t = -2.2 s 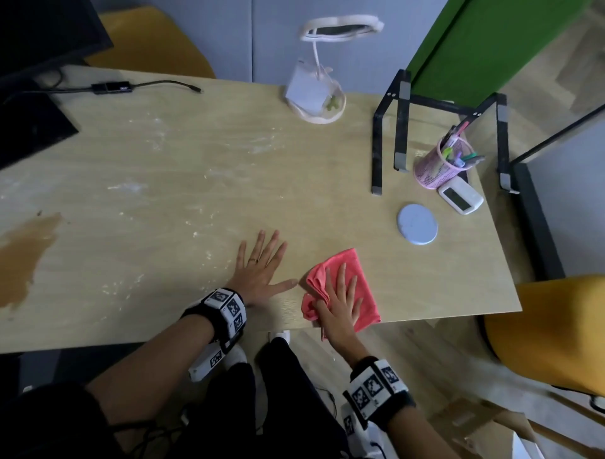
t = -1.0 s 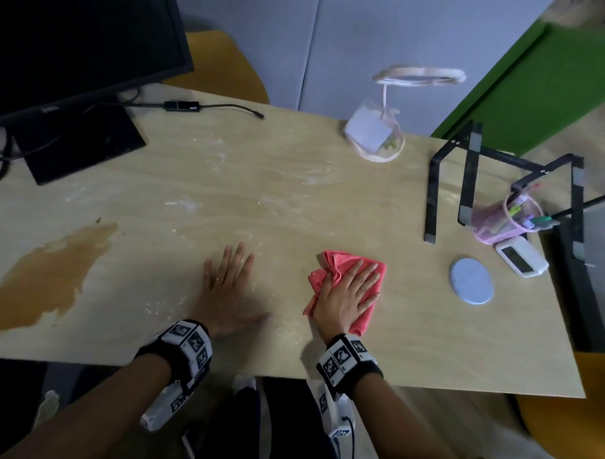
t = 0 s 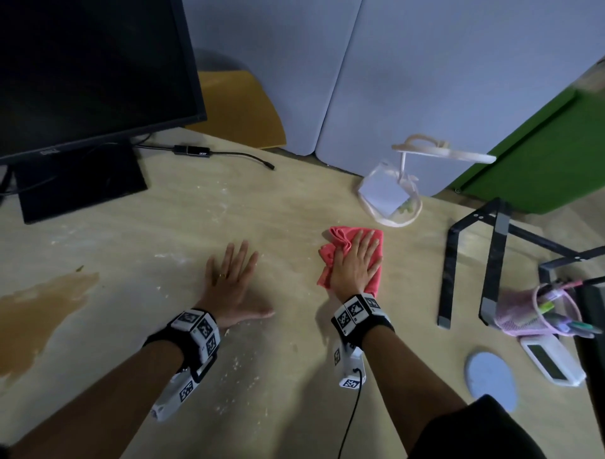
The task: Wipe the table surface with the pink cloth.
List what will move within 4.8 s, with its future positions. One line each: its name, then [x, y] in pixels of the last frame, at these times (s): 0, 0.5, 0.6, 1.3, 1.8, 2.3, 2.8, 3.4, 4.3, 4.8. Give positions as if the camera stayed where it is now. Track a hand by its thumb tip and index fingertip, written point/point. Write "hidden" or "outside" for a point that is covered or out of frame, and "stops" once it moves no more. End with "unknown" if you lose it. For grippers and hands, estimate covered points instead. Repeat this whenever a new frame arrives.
pink cloth: [352, 258] [328, 234] [321, 233] [299, 273] [328, 284] [292, 279] [272, 252] [243, 297] [236, 349] [280, 391]
left hand: [275, 314]/[256, 251] [276, 313]/[256, 251] [277, 313]/[256, 251] [277, 327]/[250, 247] [265, 340]/[250, 249] [268, 340]/[246, 248] [262, 339]/[235, 246] [212, 393]/[205, 282] [211, 396]/[199, 293] outside/[184, 327]
right hand: [343, 248]/[365, 231] [317, 227]/[322, 205] [310, 228]/[314, 205] [282, 277]/[271, 251] [333, 267]/[324, 262] [286, 281]/[296, 256] [256, 263]/[256, 235] [229, 308]/[218, 285] [222, 365]/[207, 342] [268, 403]/[260, 368]

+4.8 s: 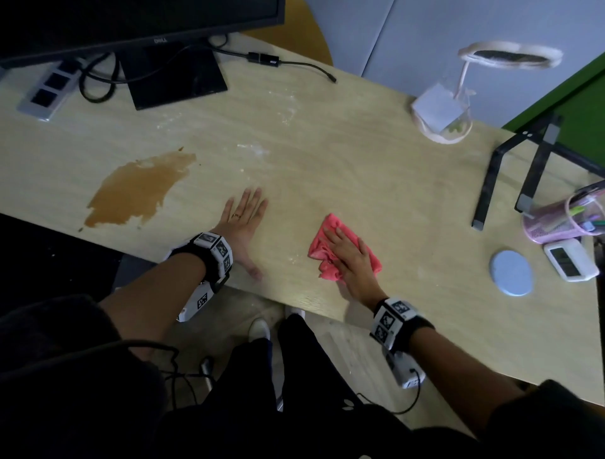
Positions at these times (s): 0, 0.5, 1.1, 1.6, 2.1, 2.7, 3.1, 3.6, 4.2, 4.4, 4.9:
pink cloth: [342, 248] [315, 265] [339, 253] [302, 255] [255, 267] [299, 216] [329, 187] [332, 132] [296, 91] [276, 102] [306, 100]
left hand: [266, 282]/[267, 196] [269, 280]/[268, 197] [257, 286]/[263, 199] [232, 294]/[257, 206] [212, 291]/[240, 202] [227, 218]/[220, 178] [232, 182]/[223, 152] [237, 164]/[227, 152] stops
right hand: [333, 253]/[325, 232] [300, 269]/[307, 243] [340, 244]/[337, 221] [287, 261]/[290, 235] [238, 283]/[232, 258] [302, 200]/[294, 193] [311, 181]/[333, 165] [318, 128]/[335, 110] [287, 90]/[286, 73] [268, 104]/[259, 97] [298, 97]/[292, 86]

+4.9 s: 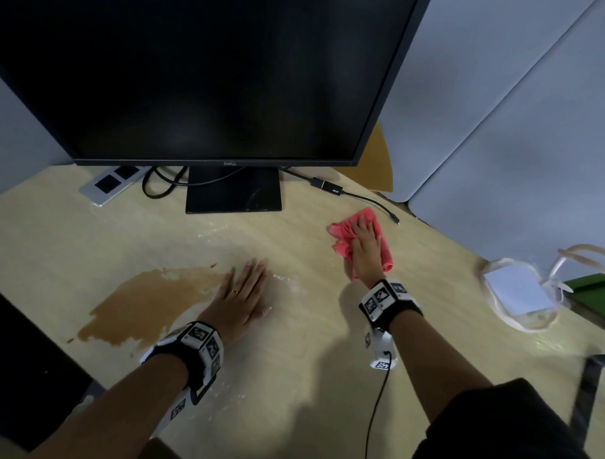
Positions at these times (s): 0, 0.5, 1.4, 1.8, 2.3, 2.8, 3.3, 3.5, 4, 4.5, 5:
pink cloth: [361, 239] [312, 251] [276, 306] [260, 332] [231, 376] [218, 422] [278, 413] [260, 423] [200, 425] [188, 397] [214, 447]
left hand: [267, 302]/[261, 276] [268, 301]/[260, 280] [225, 393]/[246, 297] [208, 414]/[216, 306] [169, 440]/[119, 347] [168, 443]/[114, 350] [166, 440]/[105, 359] [167, 439]/[105, 358] [151, 453]/[112, 360] [161, 432]/[121, 377] outside/[132, 350]
right hand: [354, 236]/[350, 221] [301, 257]/[296, 236] [263, 319]/[251, 296] [245, 346]/[236, 320] [213, 399]/[205, 361] [205, 442]/[187, 430] [256, 430]/[276, 376] [236, 442]/[263, 383] [173, 441]/[212, 382] [179, 413]/[160, 390] [222, 433]/[189, 433]

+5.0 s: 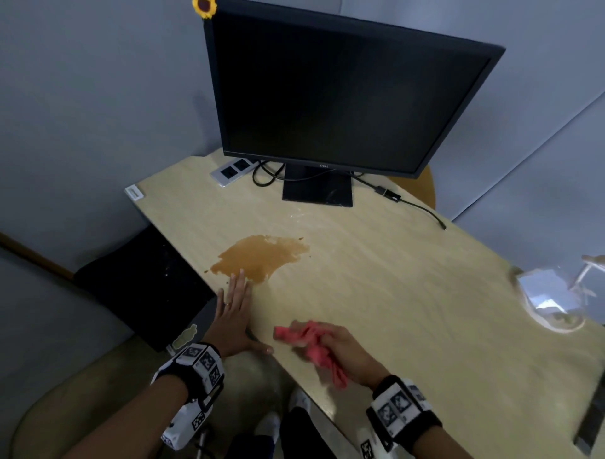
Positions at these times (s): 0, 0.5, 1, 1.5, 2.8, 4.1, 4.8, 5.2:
pink cloth: [312, 346] [364, 329] [353, 326] [350, 327] [371, 247] [330, 229] [273, 231] [229, 249]
left hand: [277, 353]/[250, 282] [335, 338]/[344, 313] [333, 341]/[342, 320] [342, 346]/[354, 328] [197, 244]/[196, 223] stops
right hand: [316, 341]/[297, 333] [382, 313]/[378, 322] [358, 323]/[361, 303] [365, 316]/[357, 306] [358, 248]/[372, 235] [330, 218]/[329, 209] [268, 237]/[266, 215] [229, 255]/[213, 241]

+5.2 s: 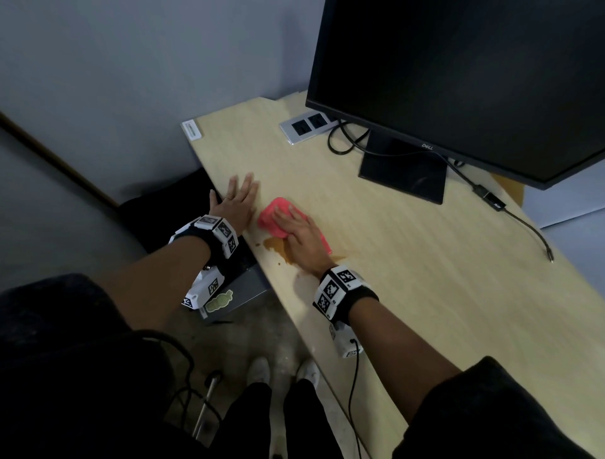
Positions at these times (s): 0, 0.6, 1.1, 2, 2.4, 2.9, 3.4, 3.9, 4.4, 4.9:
pink cloth: [288, 224] [284, 260] [359, 255] [307, 286] [331, 322] [336, 291] [319, 370] [433, 322] [421, 308] [475, 290]
left hand: [251, 207]/[256, 185] [253, 207]/[256, 184] [254, 214]/[257, 185] [269, 230]/[272, 201] [275, 244]/[281, 215] [280, 252]/[286, 222] [280, 249]/[286, 220] [296, 261]/[307, 234] stops
right hand: [288, 231]/[272, 211] [294, 265]/[272, 265] [374, 255]/[352, 239] [301, 300]/[291, 271] [352, 314]/[324, 306] [331, 310]/[326, 276] [332, 355]/[312, 348] [455, 308]/[448, 296] [415, 327]/[419, 295] [459, 293]/[474, 275]

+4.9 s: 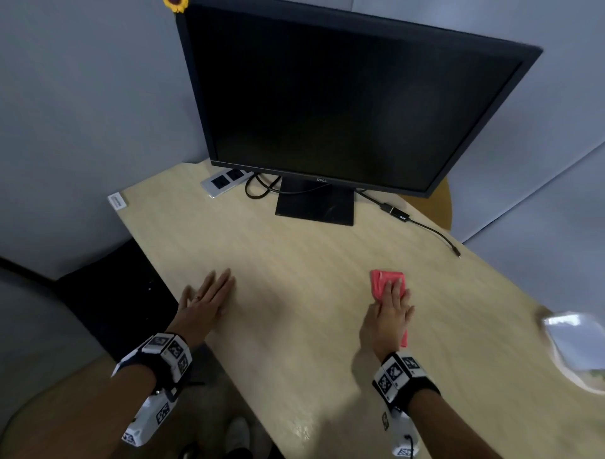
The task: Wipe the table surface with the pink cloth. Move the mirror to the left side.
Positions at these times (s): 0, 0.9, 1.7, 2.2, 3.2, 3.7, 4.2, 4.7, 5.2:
pink cloth: [389, 297] [277, 282] [298, 416] [369, 457] stops
pale pink stand mirror with tray base: [584, 346] [584, 346] [584, 346] [584, 346] [584, 346] [595, 338] [569, 361] [502, 356] [380, 267]
left hand: [221, 306]/[231, 276] [216, 305]/[231, 274] [265, 345]/[277, 319] [397, 442]/[391, 449] outside/[604, 451] [516, 366]/[532, 336] [562, 354]/[561, 322] [515, 342]/[533, 344] [380, 252]/[382, 253]
right hand: [378, 303]/[391, 284] [273, 296]/[262, 268] [294, 446]/[289, 407] outside outside outside [584, 349]/[573, 342] [504, 357]/[506, 343] [533, 373]/[555, 354]

